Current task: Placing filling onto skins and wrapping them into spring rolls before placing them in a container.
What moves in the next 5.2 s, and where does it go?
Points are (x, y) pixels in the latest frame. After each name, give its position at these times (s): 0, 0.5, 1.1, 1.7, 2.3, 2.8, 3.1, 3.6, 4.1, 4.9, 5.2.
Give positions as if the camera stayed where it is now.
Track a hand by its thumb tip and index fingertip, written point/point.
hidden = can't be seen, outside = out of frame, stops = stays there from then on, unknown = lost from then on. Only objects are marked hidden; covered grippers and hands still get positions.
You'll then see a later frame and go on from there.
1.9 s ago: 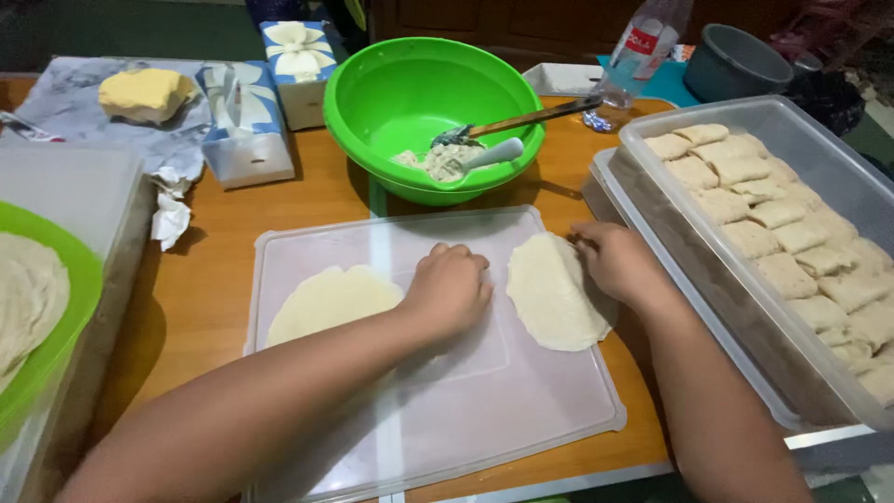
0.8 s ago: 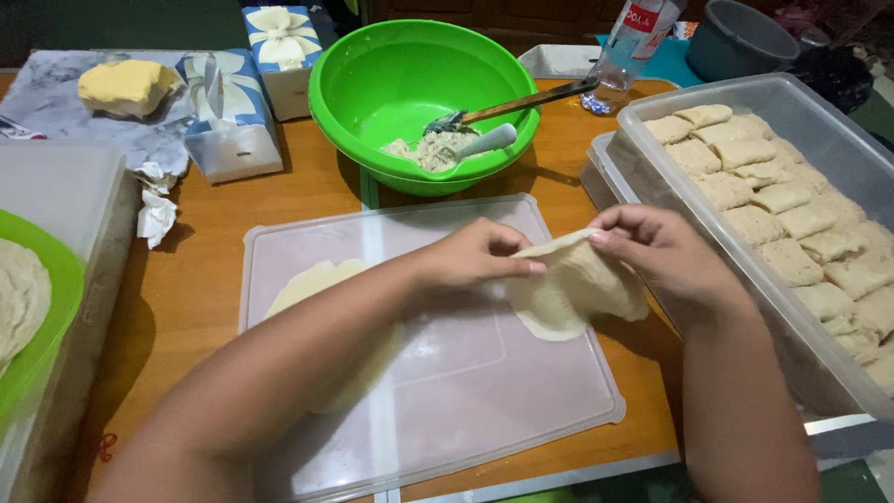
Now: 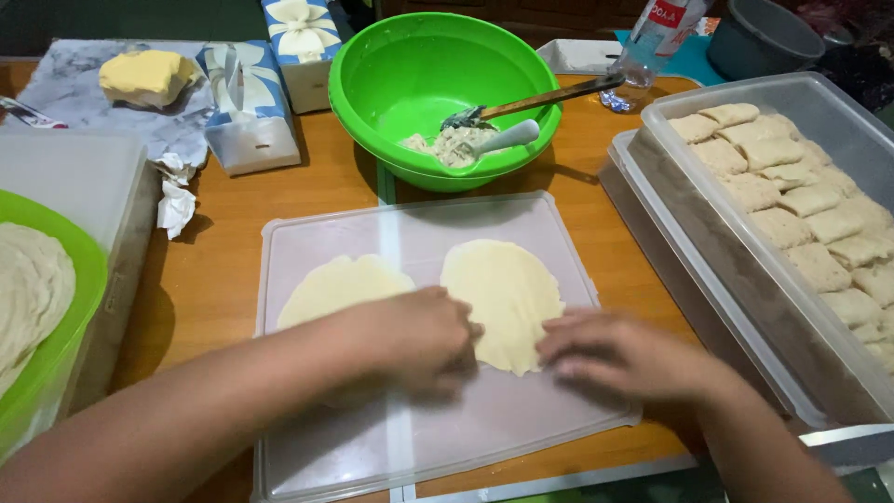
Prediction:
round spring roll skin: (503, 305) (503, 305) (502, 302) (503, 307) (522, 297) (511, 297) (506, 319) (520, 309) (524, 267) (485, 296) (481, 300)
left hand: (450, 396)/(448, 376) (447, 265)/(431, 244) (448, 266)/(445, 250) (468, 282)/(450, 232) (486, 302)/(494, 291) (504, 294)/(539, 276) (509, 310)/(531, 294) (506, 300)/(522, 254) (485, 265)/(503, 241) (454, 261)/(474, 239) (446, 264)/(467, 238)
right hand: (563, 359)/(545, 342) (547, 259)/(546, 252) (514, 266)/(526, 250) (500, 265)/(510, 268) (552, 276)/(542, 258) (567, 328)/(537, 259) (560, 334)/(521, 281) (543, 292)/(526, 297) (567, 248)/(548, 244) (517, 252)/(502, 248) (515, 258)/(501, 241)

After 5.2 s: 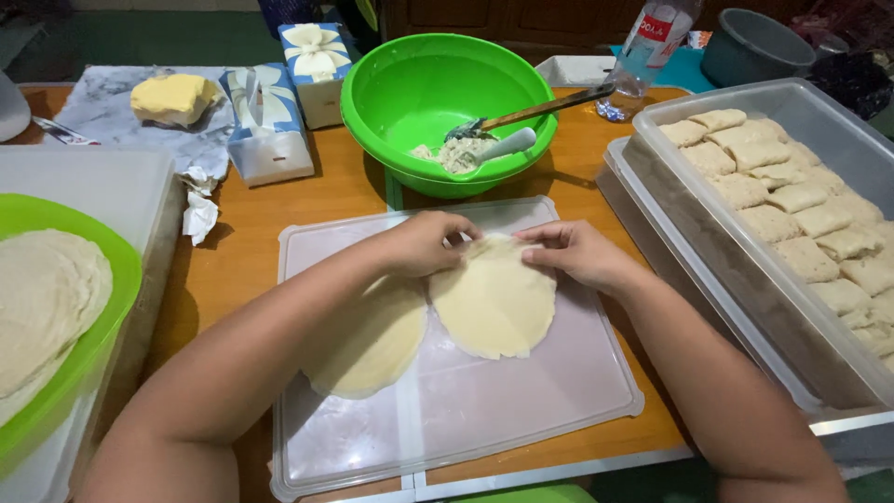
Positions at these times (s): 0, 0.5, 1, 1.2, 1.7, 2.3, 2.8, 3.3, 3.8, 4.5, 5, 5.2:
white plastic spoon: (501, 148) (501, 148) (501, 148) (501, 148) (501, 148) (492, 158) (485, 135) (490, 148) (485, 159) (474, 157) (471, 130) (485, 122)
left hand: (460, 263)/(479, 239) (424, 240)/(427, 226) (363, 245)/(368, 244) (367, 233)/(374, 235) (370, 218)/(377, 209) (388, 224)/(397, 167) (391, 225)/(396, 170) (395, 225)/(394, 166) (398, 235)/(393, 165) stops
right hand: (525, 257)/(511, 242) (552, 248)/(551, 230) (585, 253)/(569, 237) (582, 252)/(570, 237) (590, 227)/(580, 209) (494, 156)/(489, 134) (515, 130)/(500, 126) (524, 142)/(506, 134) (507, 153)/(496, 149) (489, 149)/(488, 159) (511, 126)/(495, 129) (533, 119)/(517, 119)

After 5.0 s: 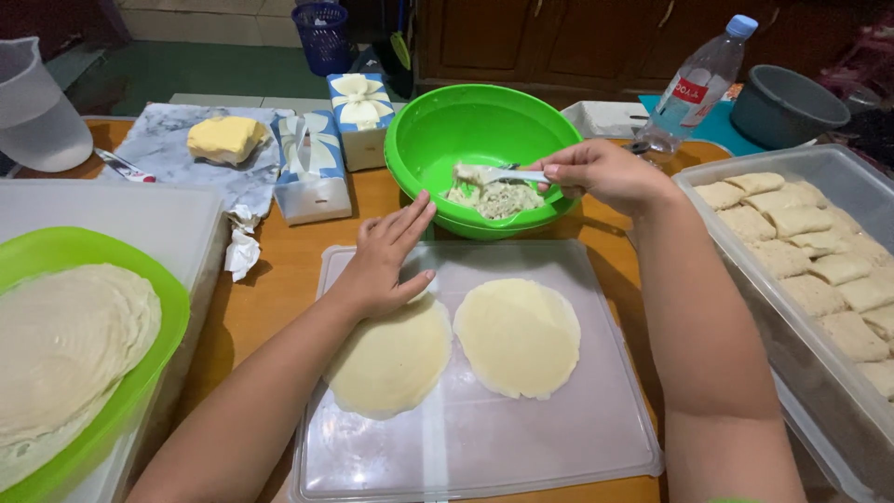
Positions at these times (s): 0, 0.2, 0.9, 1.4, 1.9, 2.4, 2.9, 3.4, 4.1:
white plastic spoon: (506, 175) (521, 169) (579, 328) (579, 340) (583, 343) (581, 345) (585, 343) stops
right hand: (546, 173)/(529, 175) (568, 169)/(551, 167) (617, 343)/(601, 334) (616, 353)/(601, 344) (626, 357)/(612, 350) (624, 357)/(607, 351) (625, 356)/(610, 351) (620, 352)/(606, 349) (627, 350)/(613, 345)

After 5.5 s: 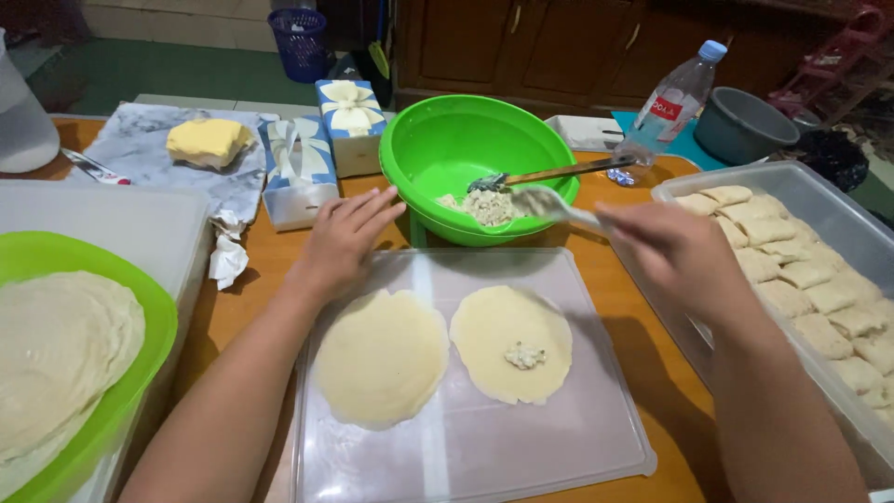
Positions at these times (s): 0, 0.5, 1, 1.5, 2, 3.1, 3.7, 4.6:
white plastic spoon: (566, 212) (505, 170) (496, 189) (503, 202) (494, 203) (502, 208) (488, 208) (490, 182)
left hand: (372, 242)/(399, 205) (364, 251)/(378, 241) (351, 249)/(376, 239) stops
right hand: (618, 238)/(601, 211) (541, 171)/(514, 165) (518, 184)/(501, 181) (524, 195)/(506, 193) (514, 201)/(499, 196) (512, 202)/(503, 199) (501, 210)/(493, 202) (516, 182)/(508, 179)

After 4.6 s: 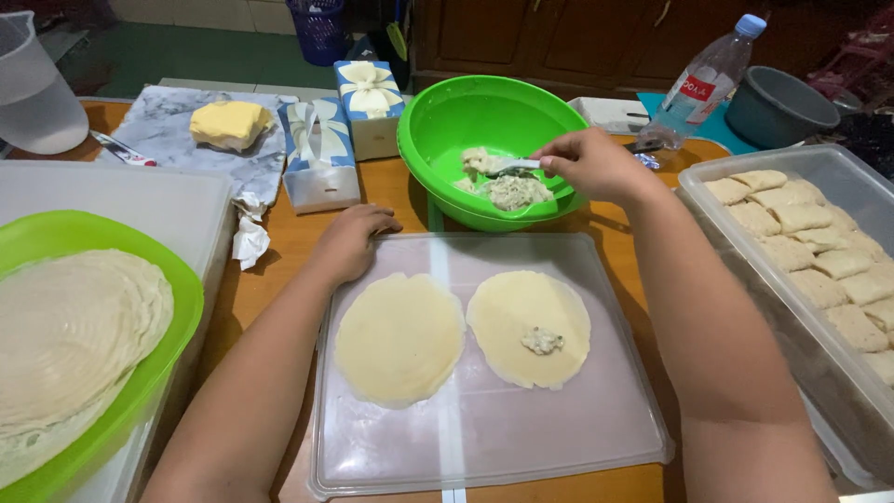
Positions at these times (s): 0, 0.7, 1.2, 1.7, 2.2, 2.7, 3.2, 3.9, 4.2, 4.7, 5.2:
white plastic spoon: (513, 165) (509, 152) (451, 325) stops
right hand: (539, 164)/(530, 162) (552, 157)/(538, 152) (482, 328)/(469, 314) (500, 327)/(475, 323) (505, 333)/(481, 323) (494, 335)/(473, 327) (494, 330)/(474, 325) (494, 333)/(472, 329) (498, 332)/(471, 327) (499, 330)/(471, 327) (501, 328)/(479, 321)

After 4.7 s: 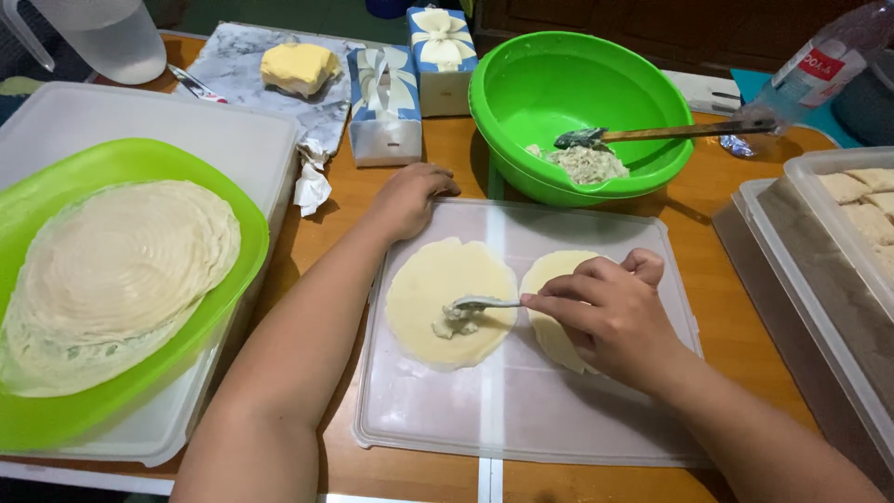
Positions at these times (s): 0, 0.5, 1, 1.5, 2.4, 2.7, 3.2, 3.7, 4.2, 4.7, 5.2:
white plastic spoon: (501, 303) (505, 303) (510, 301) (518, 291) (526, 285) (518, 292) (519, 292) (515, 287) (510, 303) stops
right hand: (554, 310)/(526, 303) (555, 309)/(533, 298) (550, 310)/(534, 299) (560, 298)/(545, 285) (570, 295)/(559, 283) (566, 302)/(549, 289) (568, 298)/(551, 287) (563, 297)/(543, 283) (549, 305)/(538, 297) (555, 304)/(541, 292) (547, 306)/(538, 294)

